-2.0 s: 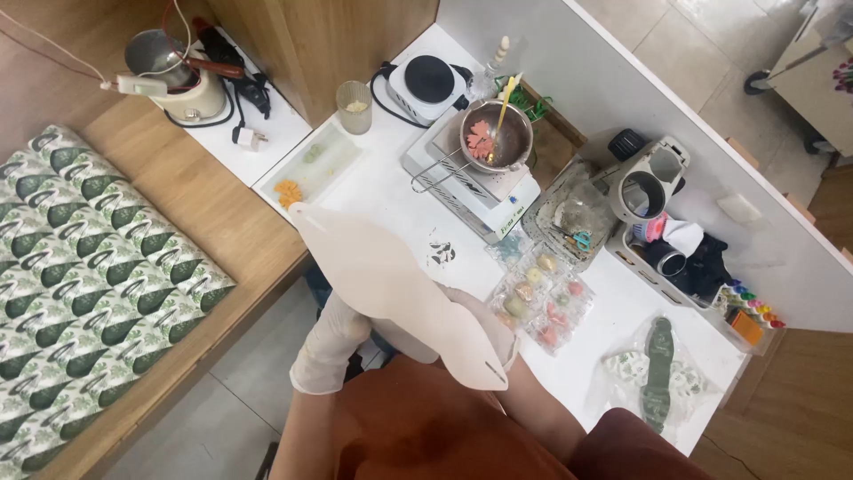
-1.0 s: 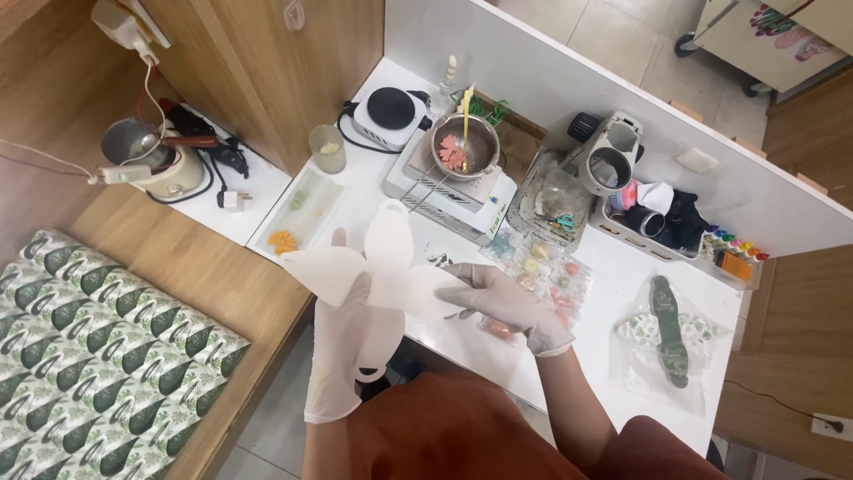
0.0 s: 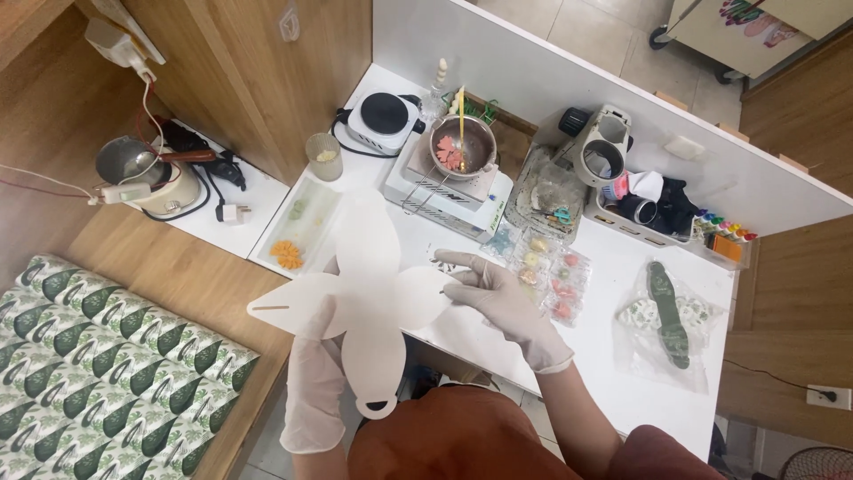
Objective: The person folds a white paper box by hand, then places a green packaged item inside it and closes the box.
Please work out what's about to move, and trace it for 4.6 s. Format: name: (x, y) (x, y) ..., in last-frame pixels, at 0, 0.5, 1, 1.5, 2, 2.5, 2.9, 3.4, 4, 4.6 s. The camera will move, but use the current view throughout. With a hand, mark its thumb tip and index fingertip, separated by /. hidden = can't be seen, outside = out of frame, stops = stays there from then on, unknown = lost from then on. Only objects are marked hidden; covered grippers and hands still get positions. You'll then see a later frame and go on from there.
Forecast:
white petal-shaped paper box with green leaf print: (369, 301) (415, 280) (421, 307) (435, 292) (425, 291) (418, 283) (423, 290) (385, 243) (370, 240) (428, 285)
left hand: (330, 297)/(335, 263) (338, 285)/(310, 271) (431, 264)/(418, 265) (446, 261)/(442, 264) (431, 249)/(430, 256) (416, 254)/(425, 250) (422, 268)/(416, 266) (321, 224)/(323, 216) (302, 255)/(293, 247) (421, 249)/(418, 244)
right hand: (451, 287)/(437, 261) (454, 252)/(456, 208) (438, 285)/(428, 224) (483, 227)/(430, 237) (437, 233)/(435, 187) (423, 261)/(419, 230) (427, 245)/(412, 241) (442, 270)/(446, 241) (444, 215)/(449, 190) (433, 239)/(422, 226)

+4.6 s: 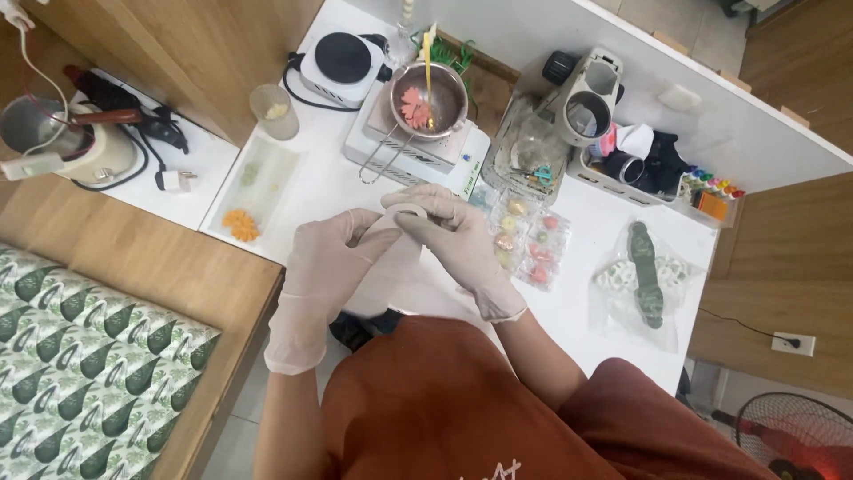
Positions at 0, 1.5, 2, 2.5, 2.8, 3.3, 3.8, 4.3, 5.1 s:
white petal-shaped paper box with green leaf print: (400, 273) (391, 300) (350, 276) (353, 268) (354, 265) (351, 261) (345, 267) stops
pinkish-orange item in clear wrapper: (484, 283) (484, 283) (484, 283) (474, 279) (460, 283) (340, 269) (334, 275) (331, 272) (328, 270)
left hand: (391, 233)/(388, 225) (376, 248)/(370, 220) (304, 269)/(301, 260) (313, 276)/(308, 266) (314, 280)/(308, 275) (320, 283)/(313, 282) (325, 280)/(316, 280) (335, 275)/(295, 293) (332, 269)/(303, 290)
right hand: (405, 220)/(392, 204) (397, 256)/(384, 220) (506, 275)/(508, 283) (486, 271)/(486, 276) (476, 276)/(474, 280) (354, 258)/(354, 257) (342, 261)/(366, 253) (348, 260)/(389, 249) (364, 255)/(379, 257)

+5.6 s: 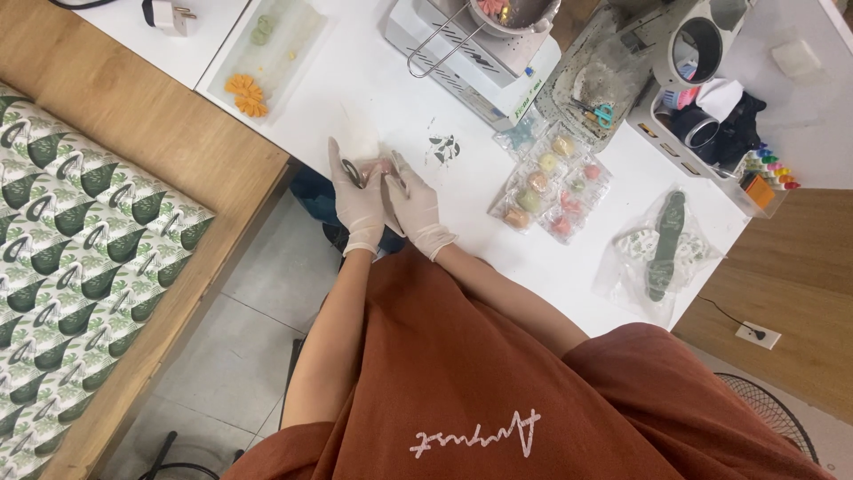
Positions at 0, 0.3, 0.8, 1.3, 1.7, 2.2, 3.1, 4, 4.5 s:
left hand: (382, 166)/(333, 145) (378, 176)/(351, 128) (386, 170)/(358, 124) (374, 169)/(371, 153) (377, 165)/(365, 162) (377, 163)/(377, 158) (386, 173)/(376, 170) (313, 169)/(276, 172) (328, 170)/(321, 165)
right hand: (390, 178)/(398, 151) (382, 179)/(384, 146) (378, 167)/(383, 149) (392, 169)/(377, 155) (386, 172)/(392, 157) (389, 169)/(397, 166) (387, 177)/(389, 171) (388, 169)/(387, 163) (386, 169)/(385, 165)

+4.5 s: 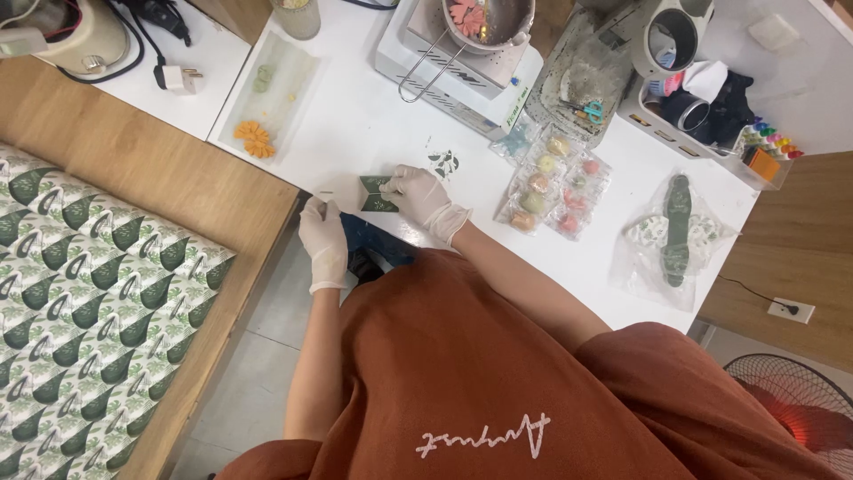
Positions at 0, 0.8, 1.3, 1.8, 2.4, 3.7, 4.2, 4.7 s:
white petal-shaped paper box with green leaf print: (377, 193) (382, 192) (383, 192) (389, 192) (398, 194) (398, 192) (398, 192) (388, 184)
left hand: (330, 203)/(323, 199) (369, 204)/(372, 179) (375, 192)/(372, 175) (372, 193)/(373, 187) (376, 198)/(383, 189) (388, 197)/(387, 197) (388, 196)/(390, 195) (358, 175)/(368, 165)
right hand: (384, 197)/(383, 192) (386, 198)/(386, 189) (390, 195)/(390, 191) (393, 195)/(391, 172) (404, 192)/(406, 181) (407, 186)/(404, 190) (407, 185)/(399, 182) (399, 170)/(389, 161)

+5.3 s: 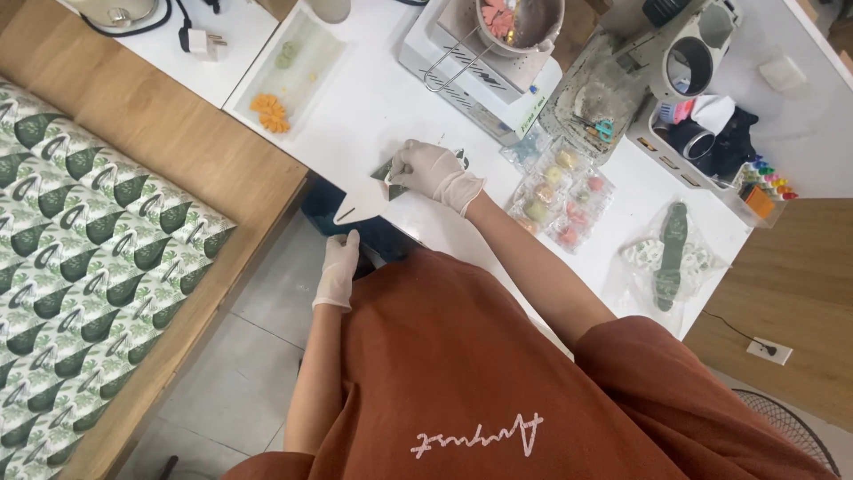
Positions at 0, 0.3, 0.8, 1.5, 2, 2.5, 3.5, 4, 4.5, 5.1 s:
white petal-shaped paper box with green leaf print: (388, 180) (382, 178) (393, 170) (394, 168) (397, 163) (398, 162) (400, 163) (402, 166) (409, 169) (402, 170)
left hand: (354, 230)/(347, 236) (346, 204)/(343, 205) (382, 180)/(383, 153) (385, 173)/(382, 151) (388, 162)/(378, 156) (387, 167)/(386, 167) (388, 167)/(389, 165) (386, 166)/(387, 161) (393, 168)/(407, 147) (390, 174)/(402, 164)
right hand: (393, 183)/(396, 178) (387, 182)/(393, 176) (392, 174)/(394, 164) (391, 174)/(391, 168) (399, 161)/(403, 162) (404, 163)/(402, 156) (407, 156)/(408, 153) (411, 158)/(415, 160) (414, 161)/(409, 163) (407, 174)/(408, 169)

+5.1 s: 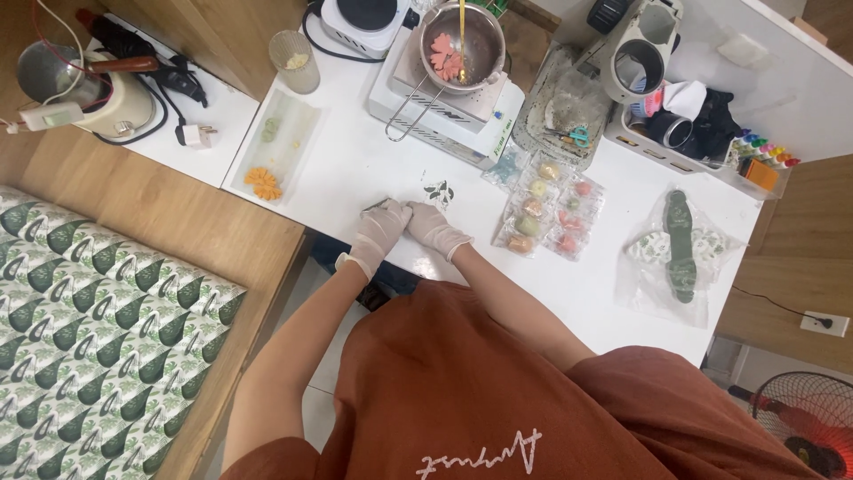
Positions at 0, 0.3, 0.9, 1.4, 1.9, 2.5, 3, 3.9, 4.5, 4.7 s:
white petal-shaped paper box with green leaf print: (397, 212) (398, 212) (400, 212) (405, 213) (385, 213) (378, 215) (377, 218) (380, 214) (391, 209) (396, 206)
left hand: (386, 218)/(397, 206) (386, 217)/(401, 195) (386, 220)/(396, 207) (399, 221)/(390, 209) (355, 225)/(335, 206) (367, 213)/(368, 214) (366, 216)/(363, 220) (339, 221)/(345, 210) (380, 214)/(373, 198) (383, 213)/(380, 201)
right hand: (402, 216)/(403, 210) (403, 210)/(405, 209) (408, 211)/(411, 213) (419, 208)/(421, 210) (396, 218)/(389, 200) (379, 221)/(375, 211) (377, 220)/(374, 211) (386, 208)/(386, 209) (396, 199)/(396, 204) (394, 200)/(396, 205)

